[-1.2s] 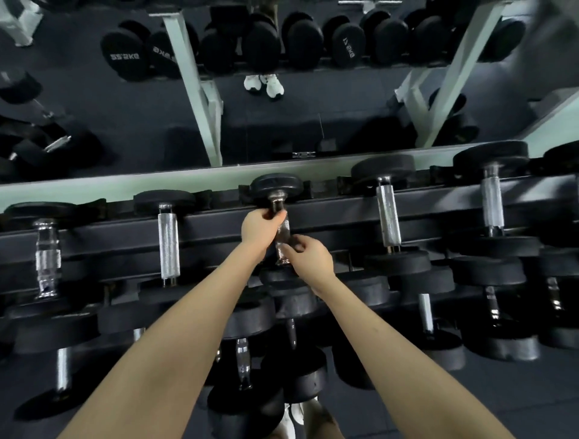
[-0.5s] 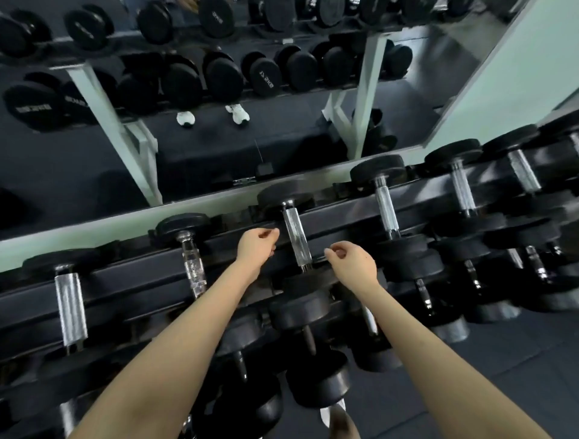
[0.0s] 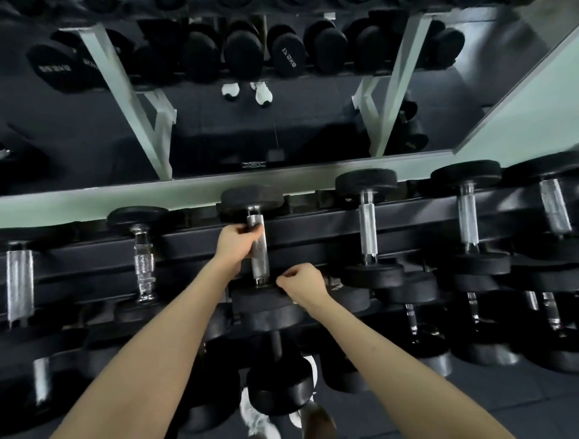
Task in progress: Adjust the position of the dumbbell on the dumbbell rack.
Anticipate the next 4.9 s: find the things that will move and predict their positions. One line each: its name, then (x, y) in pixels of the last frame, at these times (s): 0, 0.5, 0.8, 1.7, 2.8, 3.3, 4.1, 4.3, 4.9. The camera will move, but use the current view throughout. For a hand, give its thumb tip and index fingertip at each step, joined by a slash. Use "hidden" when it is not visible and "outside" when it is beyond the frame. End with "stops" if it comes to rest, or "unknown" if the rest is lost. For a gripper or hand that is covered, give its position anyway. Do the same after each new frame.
left hand: (264, 227)/(264, 229) (327, 220)/(323, 222) (374, 205)/(371, 208) (364, 212)/(366, 213) (463, 203)/(452, 213) (473, 195)/(474, 198) (467, 197)/(458, 199) (472, 196)/(456, 200) (559, 219)/(540, 221)
right hand: (280, 279)/(281, 286) (372, 244)/(380, 245) (364, 254)/(362, 249) (364, 259)/(360, 260) (483, 230)/(479, 238) (459, 232)/(456, 235) (457, 235)/(457, 238) (463, 236)/(462, 240) outside

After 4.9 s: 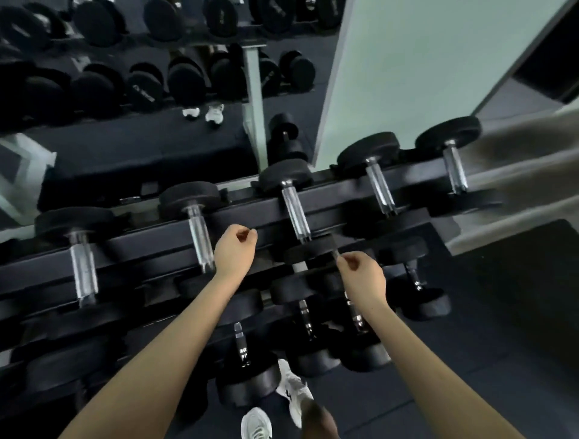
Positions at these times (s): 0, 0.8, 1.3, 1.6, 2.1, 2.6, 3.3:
left hand: (252, 226)/(249, 230) (397, 184)/(390, 188) (449, 157)/(447, 166) (452, 157)/(458, 157) (448, 156)/(449, 158) (447, 156)/(451, 156) (448, 156)/(447, 159)
right hand: (340, 256)/(339, 257) (476, 193)/(467, 197) (449, 187)/(452, 188) stops

